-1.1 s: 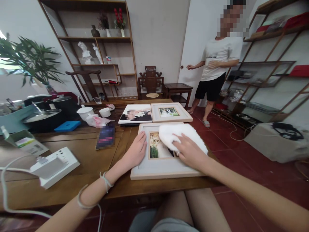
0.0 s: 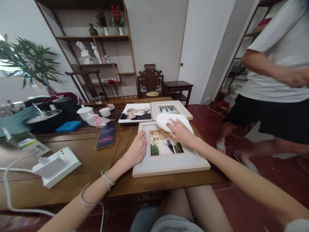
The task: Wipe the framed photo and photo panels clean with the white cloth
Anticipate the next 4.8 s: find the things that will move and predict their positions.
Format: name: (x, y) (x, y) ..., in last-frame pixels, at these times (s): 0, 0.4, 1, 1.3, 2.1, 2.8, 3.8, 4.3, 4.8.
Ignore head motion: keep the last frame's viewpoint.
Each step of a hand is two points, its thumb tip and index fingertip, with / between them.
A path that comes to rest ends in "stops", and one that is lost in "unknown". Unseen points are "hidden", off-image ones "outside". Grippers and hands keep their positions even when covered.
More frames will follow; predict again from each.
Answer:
white fluffy cloth: (173, 123) (177, 157) (167, 125) (171, 157) (157, 123) (191, 148) (194, 161) (181, 126) (190, 153)
left hand: (147, 140)/(148, 134) (146, 140)/(148, 133) (147, 140)/(148, 134) (146, 140)/(148, 134) (147, 141)/(149, 134) (144, 141)/(147, 135) (144, 142)/(148, 135) (142, 144)/(148, 135) (142, 144)/(147, 135)
right hand: (172, 132)/(164, 128) (175, 175)/(166, 176) (168, 134)/(156, 133) (176, 173)/(164, 178) (158, 131)/(150, 132) (205, 164)/(186, 166) (212, 181)/(183, 177) (179, 137)/(169, 132) (191, 172)/(176, 170)

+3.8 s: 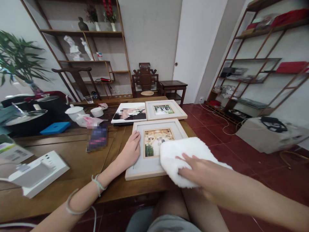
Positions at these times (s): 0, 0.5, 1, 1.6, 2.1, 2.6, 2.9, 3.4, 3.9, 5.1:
white fluffy cloth: (188, 160) (175, 126) (185, 152) (180, 151) (170, 129) (161, 156) (180, 151) (177, 106) (179, 133) (179, 157)
left hand: (138, 143)/(142, 135) (137, 145)/(142, 135) (136, 144)/(141, 135) (136, 144)/(142, 135) (142, 141)/(143, 133) (142, 137)/(142, 131) (146, 142)/(146, 135) (144, 142)/(146, 135) (142, 141)/(145, 135) (140, 143)/(146, 135)
right hand: (206, 179)/(178, 176) (174, 137)/(163, 132) (186, 171)/(170, 170) (182, 171)/(165, 168) (168, 140)/(156, 137) (157, 176)/(149, 177) (188, 156)/(188, 164) (179, 118)/(169, 121) (184, 145)/(172, 146) (188, 178)/(168, 174)

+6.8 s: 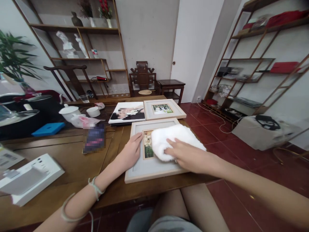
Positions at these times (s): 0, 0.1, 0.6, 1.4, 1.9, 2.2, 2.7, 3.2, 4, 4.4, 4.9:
white fluffy cloth: (175, 141) (180, 158) (164, 125) (170, 147) (166, 136) (171, 165) (162, 127) (162, 157) (167, 101) (157, 123) (180, 130)
right hand: (179, 156)/(167, 157) (188, 175)/(175, 179) (167, 136)/(154, 135) (174, 162)/(156, 159) (168, 148)/(154, 150) (181, 187)/(164, 190) (160, 137)/(149, 135) (152, 179)/(150, 177) (167, 113)/(156, 110) (159, 131)/(151, 133) (186, 138)/(174, 141)

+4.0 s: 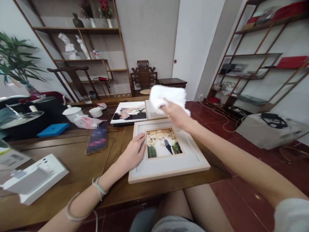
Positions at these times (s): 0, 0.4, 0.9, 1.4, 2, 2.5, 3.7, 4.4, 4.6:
white fluffy cloth: (168, 101) (159, 123) (183, 129) (182, 131) (185, 130) (183, 130) (178, 119) (181, 142) (177, 122)
right hand: (168, 112)/(158, 109) (161, 131)/(154, 133) (188, 138)/(176, 141) (186, 142)/(169, 139) (186, 142)/(174, 141) (185, 141)/(171, 138) (177, 129)/(166, 127) (188, 160)/(168, 157) (179, 133)/(166, 129)

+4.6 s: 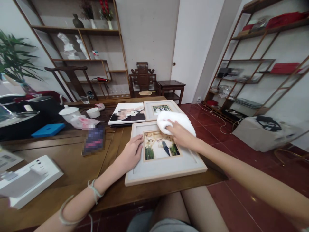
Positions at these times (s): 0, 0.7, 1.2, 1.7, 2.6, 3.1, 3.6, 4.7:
white fluffy cloth: (175, 124) (179, 161) (170, 127) (171, 160) (174, 168) (164, 126) (174, 174) (160, 156)
left hand: (143, 145)/(146, 141) (143, 145)/(146, 141) (143, 145)/(146, 141) (142, 145)/(145, 141) (142, 145)/(145, 140) (143, 145)/(146, 141) (142, 145)/(146, 140) (141, 139)/(141, 131)
right hand: (177, 135)/(164, 130) (193, 185)/(169, 184) (170, 138)/(157, 136) (181, 179)/(161, 179) (185, 190)/(166, 194) (164, 139)/(152, 137) (187, 200)/(163, 203) (162, 174)/(149, 178)

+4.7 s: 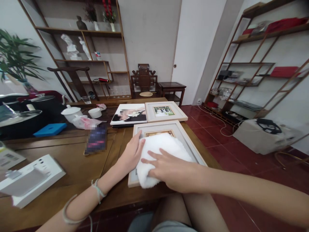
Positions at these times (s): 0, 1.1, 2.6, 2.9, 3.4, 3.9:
white fluffy cloth: (162, 157) (153, 125) (178, 123) (185, 136) (181, 129) (180, 130)
left hand: (143, 140)/(143, 132) (149, 149)/(151, 141) (145, 146)/(146, 140) stops
right hand: (164, 174)/(151, 178) (153, 133)/(144, 133) (177, 132)/(167, 129) (188, 149)/(175, 148) (189, 138)/(173, 137) (185, 142)/(173, 141)

